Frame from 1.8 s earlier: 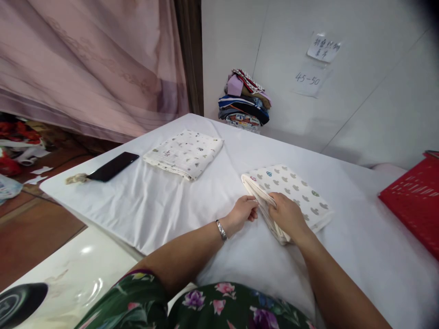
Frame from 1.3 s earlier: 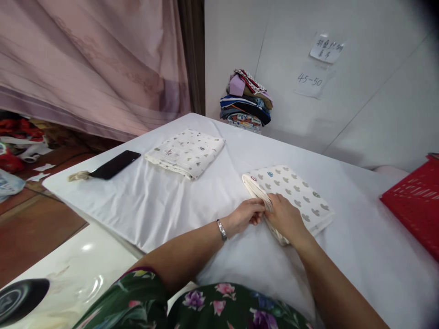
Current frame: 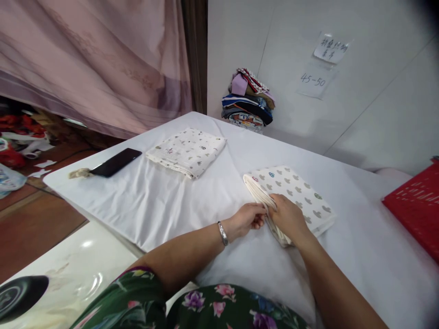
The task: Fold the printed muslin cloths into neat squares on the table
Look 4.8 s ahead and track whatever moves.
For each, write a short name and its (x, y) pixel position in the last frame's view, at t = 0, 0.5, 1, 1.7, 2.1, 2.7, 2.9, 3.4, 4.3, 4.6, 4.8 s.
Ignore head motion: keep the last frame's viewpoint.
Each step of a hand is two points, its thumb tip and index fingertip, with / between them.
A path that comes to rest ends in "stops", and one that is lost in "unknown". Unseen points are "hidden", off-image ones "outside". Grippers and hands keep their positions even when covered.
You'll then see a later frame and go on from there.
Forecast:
cream muslin cloth with grey mouse-head print: (290, 199) (290, 199) (290, 199) (290, 199) (293, 196) (288, 196) (288, 196) (288, 196) (286, 201) (286, 202) (276, 197)
left hand: (267, 214)/(264, 214) (265, 216)/(266, 214) (245, 187)/(246, 176) (245, 178)/(252, 174) (257, 179)/(265, 174) (268, 191)/(272, 184) (266, 190)/(271, 184) (282, 210)/(282, 195) (260, 184)/(259, 174) (255, 181)/(247, 171) (246, 175)/(239, 165)
right hand: (273, 206)/(269, 199) (271, 211)/(267, 201) (270, 213)/(264, 200) (276, 232)/(264, 216) (276, 234)/(264, 219) (294, 202)/(292, 185) (294, 199)/(297, 188) (290, 190)/(292, 179) (309, 198)/(312, 191) (311, 202)/(311, 198) (304, 195)/(307, 191)

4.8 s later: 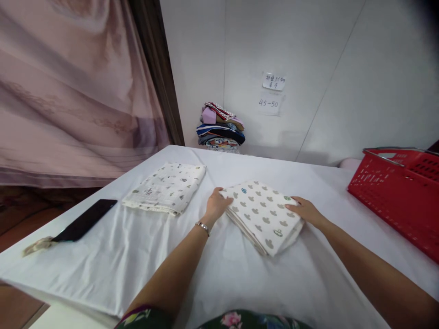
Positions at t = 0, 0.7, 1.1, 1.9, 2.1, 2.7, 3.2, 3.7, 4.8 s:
cream muslin cloth with grey mouse-head print: (261, 213) (244, 206) (246, 208) (248, 212) (248, 212) (246, 211) (247, 210) stops
left hand: (231, 199)/(223, 190) (242, 221)/(242, 208) (246, 237)/(246, 222) (246, 247)/(260, 232) (247, 250)/(261, 233) (253, 256)/(260, 234) (256, 255)/(260, 229) (267, 244)/(270, 219) (267, 216)/(267, 210)
right hand: (286, 204)/(288, 198) (257, 220)/(253, 206) (266, 230)/(260, 217) (278, 215)/(273, 218) (277, 212)/(273, 218) (273, 212)/(271, 214) (281, 212)/(278, 215) (285, 212)/(281, 214) (286, 215)/(282, 219)

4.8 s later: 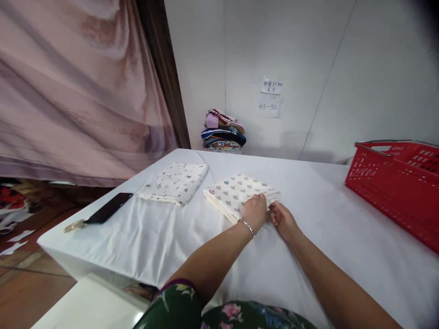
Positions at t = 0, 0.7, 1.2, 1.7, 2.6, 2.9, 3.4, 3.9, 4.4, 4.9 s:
cream muslin cloth with grey mouse-head print: (241, 196) (241, 195) (260, 169) (250, 208) (261, 209) (255, 207) stops
left hand: (260, 205)/(260, 200) (259, 204)/(260, 197) (258, 153)/(256, 150) (230, 194)/(228, 195) unknown
right hand: (275, 202)/(272, 206) (275, 202)/(272, 206) (289, 197)/(286, 196) (287, 199)/(278, 199) (284, 205)/(285, 198) (258, 190)/(255, 189) (233, 189)/(239, 193) (235, 191)/(238, 192) (236, 191)/(238, 191) (235, 196)/(236, 196)

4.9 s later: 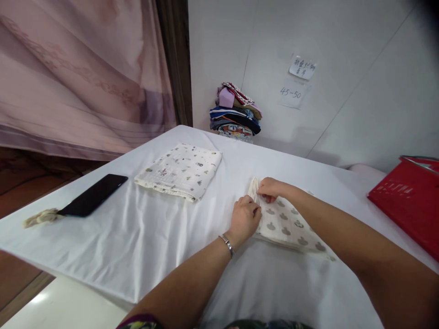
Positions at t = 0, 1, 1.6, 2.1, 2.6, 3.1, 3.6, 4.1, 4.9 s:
left hand: (258, 208)/(260, 214) (259, 211)/(258, 216) (262, 213)/(258, 217) (254, 208)/(261, 208) (260, 213)/(258, 212) (258, 214)/(257, 213) (253, 213)/(253, 214) (257, 212)/(254, 213) (263, 222)/(253, 219)
right hand: (258, 197)/(260, 196) (257, 192)/(259, 190) (258, 193)/(259, 192) (259, 193)/(259, 191) (259, 192)/(260, 191) (260, 192)/(259, 191) (259, 192)/(258, 191) (256, 189)/(258, 191) (253, 189)/(258, 190)

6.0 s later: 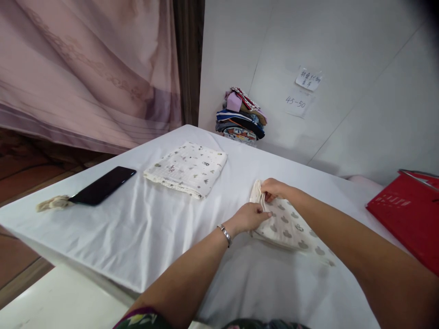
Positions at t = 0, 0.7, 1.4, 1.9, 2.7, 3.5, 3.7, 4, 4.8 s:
cream muslin cloth with grey mouse-head print: (287, 222) (287, 221) (286, 221) (284, 220) (287, 221) (287, 221) (287, 221) (283, 220) (287, 212)
left hand: (271, 215)/(260, 219) (266, 214)/(259, 211) (265, 218)/(255, 219) (262, 219)/(254, 219) (265, 219)/(257, 217) (262, 216)/(254, 205) (264, 219)/(259, 215) (255, 217)/(247, 215) (252, 216)/(248, 215)
right hand: (261, 195)/(261, 193) (260, 192)/(260, 190) (261, 193)/(262, 189) (259, 183)/(259, 180) (255, 191)/(256, 178) (259, 186)/(255, 181) (258, 186)/(253, 181) (253, 185)/(252, 179) (252, 201)/(247, 191)

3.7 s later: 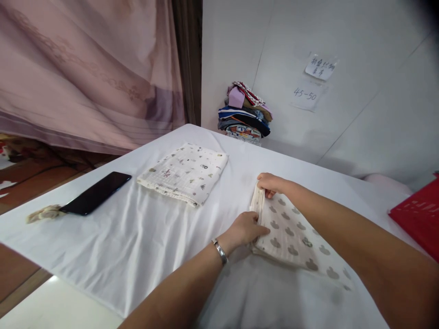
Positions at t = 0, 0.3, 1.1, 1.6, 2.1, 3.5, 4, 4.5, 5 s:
cream muslin cloth with grey mouse-head print: (293, 234) (289, 233) (294, 224) (296, 223) (300, 232) (300, 232) (301, 229) (304, 225) (309, 236)
left hand: (266, 232)/(260, 226) (256, 229)/(247, 226) (252, 228)/(248, 226) (253, 228)/(248, 222) (272, 215)/(271, 209) (270, 264)/(288, 247) (271, 262)/(288, 241) (266, 244)/(286, 229) (285, 277)/(307, 270)
right hand: (260, 191)/(256, 185) (255, 190)/(254, 183) (254, 209)/(249, 197) (256, 225)/(252, 207) (262, 266)/(253, 231) (333, 285)/(318, 262) (341, 273)/(320, 246) (358, 268)/(335, 243) (365, 285)/(349, 259)

